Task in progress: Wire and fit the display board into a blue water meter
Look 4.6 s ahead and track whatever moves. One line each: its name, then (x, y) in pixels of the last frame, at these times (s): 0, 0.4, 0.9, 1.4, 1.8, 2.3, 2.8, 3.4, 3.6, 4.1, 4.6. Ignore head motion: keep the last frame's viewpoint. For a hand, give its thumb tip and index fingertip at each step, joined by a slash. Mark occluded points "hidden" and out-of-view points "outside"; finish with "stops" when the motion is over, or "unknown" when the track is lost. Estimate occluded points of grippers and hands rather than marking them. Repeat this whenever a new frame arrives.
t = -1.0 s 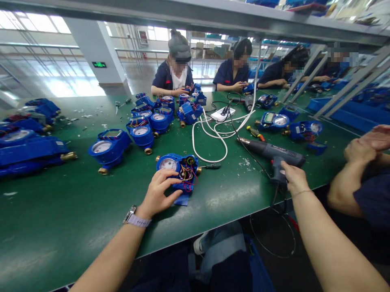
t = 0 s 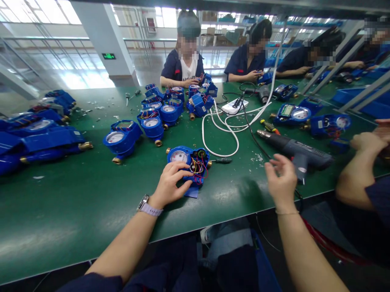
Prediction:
left hand: (190, 180)/(192, 176) (194, 183)/(196, 177) (198, 184)/(198, 179) (197, 183)/(196, 181) (197, 185)/(198, 182) (197, 182)/(196, 178) (198, 185)/(192, 174) (196, 187)/(193, 178) (198, 189)/(195, 180) (199, 187)/(199, 183) (200, 186)/(200, 185)

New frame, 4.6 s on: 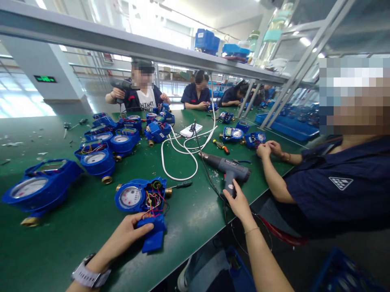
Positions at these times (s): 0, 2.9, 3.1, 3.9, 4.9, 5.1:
blue display board module: (153, 232) (148, 234) (149, 233) (158, 228) (160, 227) (160, 227)
left hand: (155, 224)/(158, 221) (149, 229)/(154, 223) (150, 226)/(153, 221) (156, 222)/(157, 218) (159, 220)/(161, 215) (159, 220)/(161, 215)

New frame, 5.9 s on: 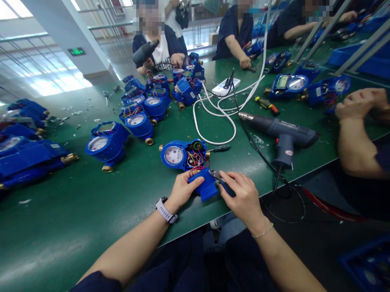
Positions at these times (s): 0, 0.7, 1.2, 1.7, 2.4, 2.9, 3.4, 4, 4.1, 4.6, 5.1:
blue display board module: (205, 184) (203, 186) (202, 188) (200, 189) (199, 188) (202, 183) (200, 186) (198, 189) stops
blue-handled cutting pliers: (223, 184) (221, 185) (223, 186) (223, 187) (221, 186) (221, 186) (221, 186) (232, 185) (232, 188) (222, 181) (220, 181)
left hand: (204, 179)/(204, 176) (203, 179)/(202, 175) (202, 177)/(201, 175) (202, 175)/(199, 176) (199, 172)/(197, 176) (201, 173)/(197, 178) (201, 174)/(196, 179) (202, 178)/(197, 178) (203, 180)/(198, 178) stops
right hand: (223, 185)/(220, 173) (219, 189)/(212, 186) (220, 190)/(213, 187) (220, 192)/(212, 181) (219, 193)/(211, 182) unknown

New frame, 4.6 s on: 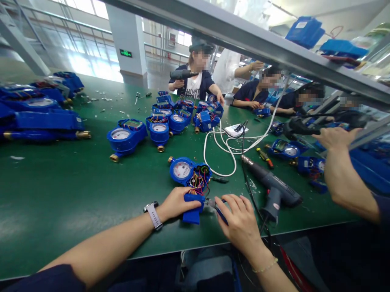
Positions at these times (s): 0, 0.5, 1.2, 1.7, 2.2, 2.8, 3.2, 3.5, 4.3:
blue-handled cutting pliers: (218, 209) (216, 208) (217, 209) (218, 208) (219, 207) (228, 212) (225, 203) (226, 211) (215, 208)
right hand: (218, 210)/(215, 199) (219, 209)/(213, 198) (218, 209)/(213, 199) (221, 209)/(214, 199) (220, 207)/(215, 200) (227, 215)/(224, 204) (223, 206)/(225, 197) (221, 211)/(223, 201) (213, 210)/(216, 199)

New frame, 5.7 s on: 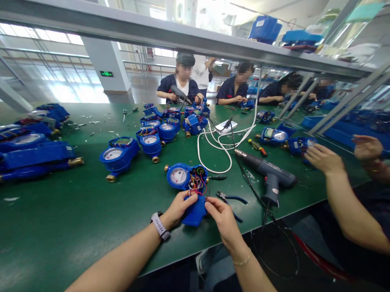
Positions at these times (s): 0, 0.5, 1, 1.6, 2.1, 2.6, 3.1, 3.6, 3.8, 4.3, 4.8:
left hand: (198, 195)/(196, 200) (200, 196)/(198, 201) (198, 198)/(194, 201) (193, 200)/(192, 191) (194, 200)/(194, 200) (188, 193)/(191, 194) (189, 194)/(190, 195) (195, 204)/(193, 208) stops
right hand: (206, 202)/(203, 200) (208, 197)/(207, 199) (209, 191)/(210, 194) (200, 202)/(202, 198) (197, 200)/(196, 201) (194, 204)/(196, 194) (198, 201)/(196, 193) (198, 207)/(198, 203) (198, 206)/(196, 204) (197, 206)/(195, 203) (201, 201)/(199, 203)

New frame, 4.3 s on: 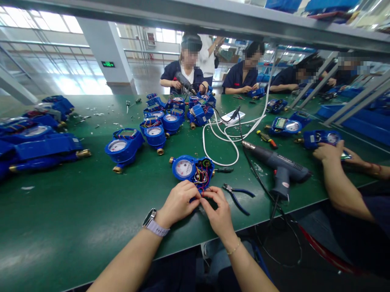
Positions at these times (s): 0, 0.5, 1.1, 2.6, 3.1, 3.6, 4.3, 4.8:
blue display board module: (199, 199) (200, 198) (199, 197) (197, 198) (195, 196) (196, 197) (196, 199) (205, 203)
left hand: (200, 197)/(198, 201) (203, 197)/(198, 200) (199, 197)/(196, 201) (198, 189)/(198, 194) (200, 197)/(200, 193) (199, 193)/(199, 194) (197, 189)/(197, 190) (206, 200)/(205, 193)
right hand: (203, 198)/(201, 196) (207, 194)/(205, 196) (213, 190)/(210, 192) (205, 198)/(200, 192) (208, 198)/(206, 190) (210, 196)/(212, 195) (206, 197)/(211, 188) (214, 195)/(221, 191)

